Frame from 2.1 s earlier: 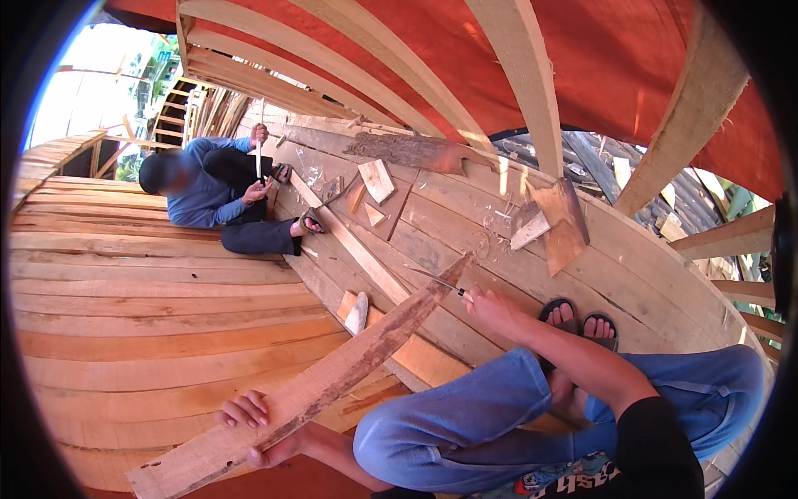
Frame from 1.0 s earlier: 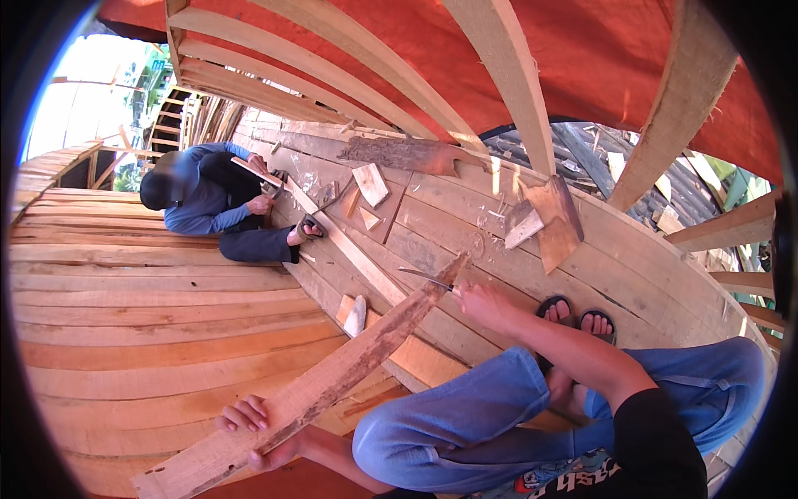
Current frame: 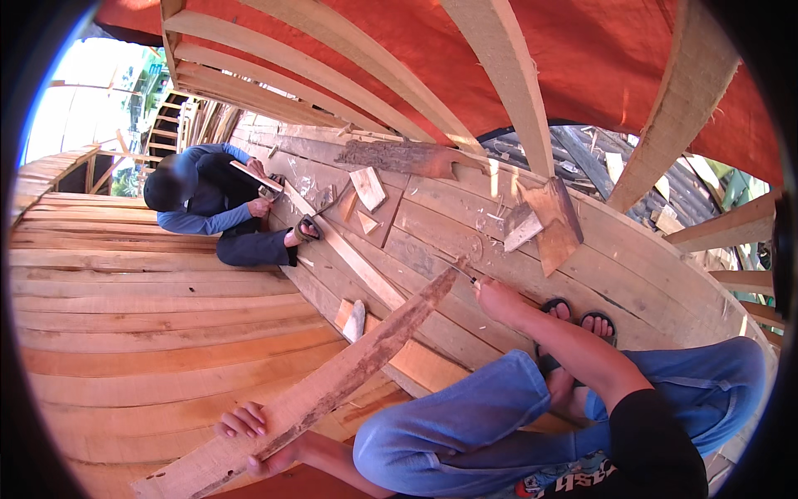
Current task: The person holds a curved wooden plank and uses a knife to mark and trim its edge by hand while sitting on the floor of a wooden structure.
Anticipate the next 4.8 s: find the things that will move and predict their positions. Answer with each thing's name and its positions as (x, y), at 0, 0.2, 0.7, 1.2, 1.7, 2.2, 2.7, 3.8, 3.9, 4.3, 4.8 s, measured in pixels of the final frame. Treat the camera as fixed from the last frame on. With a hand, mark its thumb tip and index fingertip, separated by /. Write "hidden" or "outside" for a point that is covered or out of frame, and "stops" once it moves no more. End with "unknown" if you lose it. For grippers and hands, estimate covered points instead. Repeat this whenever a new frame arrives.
curved knife with dark handle: (468, 276) (466, 278) (451, 284) (449, 285) (464, 274) (476, 273) (479, 270) (479, 274) (482, 275) (436, 302) (436, 318)
right hand: (475, 291)/(484, 289) (473, 295)/(483, 292) (471, 290)/(480, 289) (466, 299)/(474, 297) (469, 288)/(477, 285) (485, 287)/(489, 287) (488, 286)/(492, 285) (489, 287)/(493, 285) (490, 289)/(494, 287) (450, 314)/(464, 312) (444, 335)/(454, 333)

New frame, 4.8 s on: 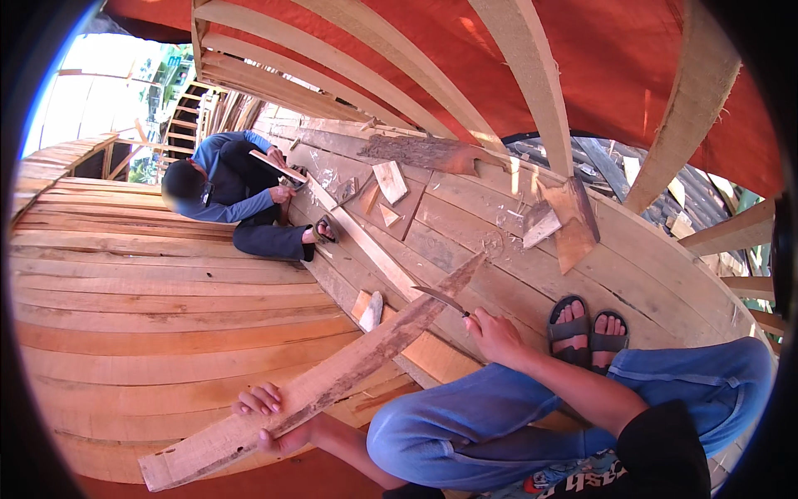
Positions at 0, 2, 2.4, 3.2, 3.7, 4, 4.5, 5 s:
curved knife with dark handle: (458, 307) (464, 309) (466, 306) (462, 299) (462, 298) (462, 299) (464, 299) (436, 324)
right hand: (465, 324)/(475, 323) (472, 323)/(483, 327) (478, 318)/(490, 321) (472, 309)/(484, 314) (471, 309)/(484, 317) (471, 309)/(483, 315) (470, 314)/(483, 319) (452, 333)/(466, 338)

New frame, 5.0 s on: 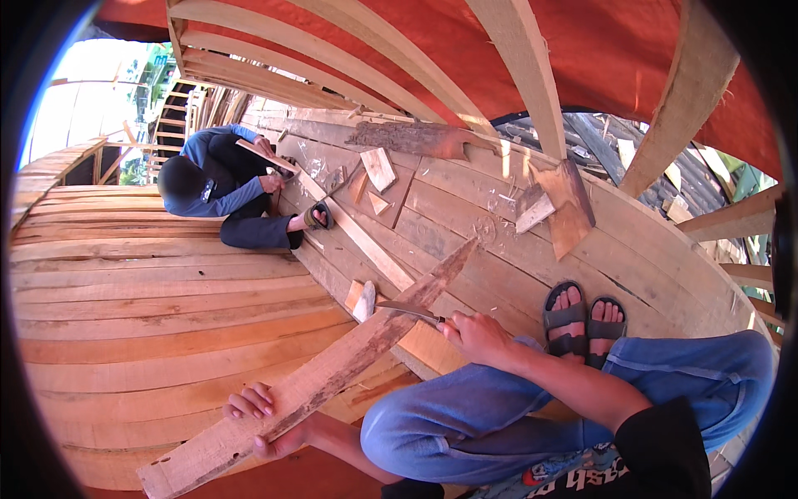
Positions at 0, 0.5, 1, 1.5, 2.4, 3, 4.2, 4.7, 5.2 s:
curved knife with dark handle: (429, 316) (436, 306) (454, 295) (441, 302) (442, 303) (430, 313) (425, 318) (450, 292) (459, 287)
right hand: (445, 325)/(459, 329) (450, 322)/(465, 323) (462, 315)/(474, 308) (457, 314)/(469, 308) (456, 324)/(469, 317) (452, 331)/(463, 323) (458, 328)/(464, 322) (469, 314)/(476, 310) (478, 303)/(486, 296)

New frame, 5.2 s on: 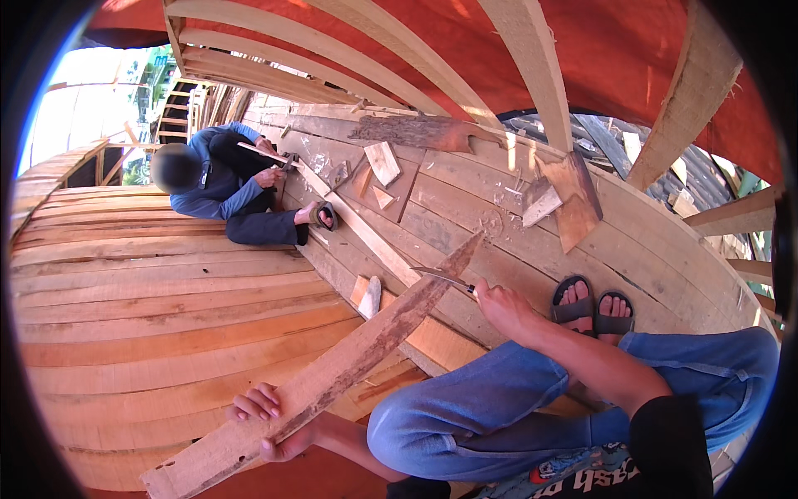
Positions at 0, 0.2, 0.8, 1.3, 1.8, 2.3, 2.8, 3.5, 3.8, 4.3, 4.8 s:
curved knife with dark handle: (461, 283) (436, 301) (458, 283) (432, 298) (432, 294) (450, 286) (457, 283) (432, 304) (431, 299) (446, 285) (456, 282)
right hand: (480, 299)/(488, 292) (463, 318)/(469, 311) (482, 303)/(483, 297) (471, 309)/(471, 303) (470, 311)/(470, 306) (476, 308)/(477, 301) (484, 301)/(485, 296) (466, 321)/(466, 315) (465, 316)/(465, 310) (474, 306)/(475, 299) (481, 304)/(482, 299)

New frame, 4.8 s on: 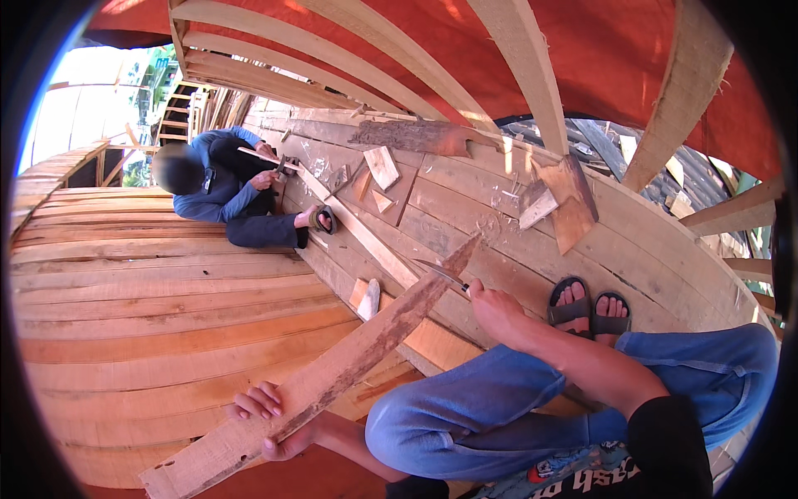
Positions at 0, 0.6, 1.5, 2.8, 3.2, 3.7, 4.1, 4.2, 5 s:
left hand: (265, 440)/(242, 414) (268, 442)/(244, 417) (288, 456)/(254, 433) (278, 451)/(247, 425) (278, 448)/(247, 421) (267, 438)/(243, 413) stops
right hand: (481, 302)/(482, 297) (474, 306)/(474, 300) (467, 301)/(476, 299) (469, 293)/(481, 293) (463, 299)/(475, 296) (465, 304)/(477, 301) (468, 299)/(482, 298) (468, 298)/(481, 298) (473, 293)/(486, 293)

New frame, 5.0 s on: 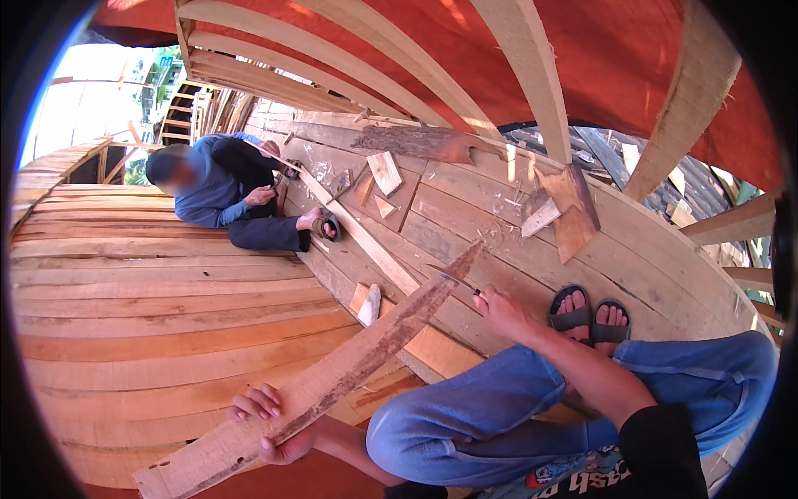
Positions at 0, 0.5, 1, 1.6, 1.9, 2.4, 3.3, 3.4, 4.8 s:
curved knife with dark handle: (468, 286) (463, 289) (468, 285) (465, 288) (451, 299) (455, 298) (462, 288) (462, 289) (450, 306)
right hand: (473, 302)/(486, 303) (471, 305)/(485, 304) (475, 304)/(485, 303) (473, 301)/(485, 304) (467, 309)/(481, 307) (468, 312)/(481, 308) (472, 308)/(483, 299) (472, 311)/(483, 302) (462, 330)/(475, 322)

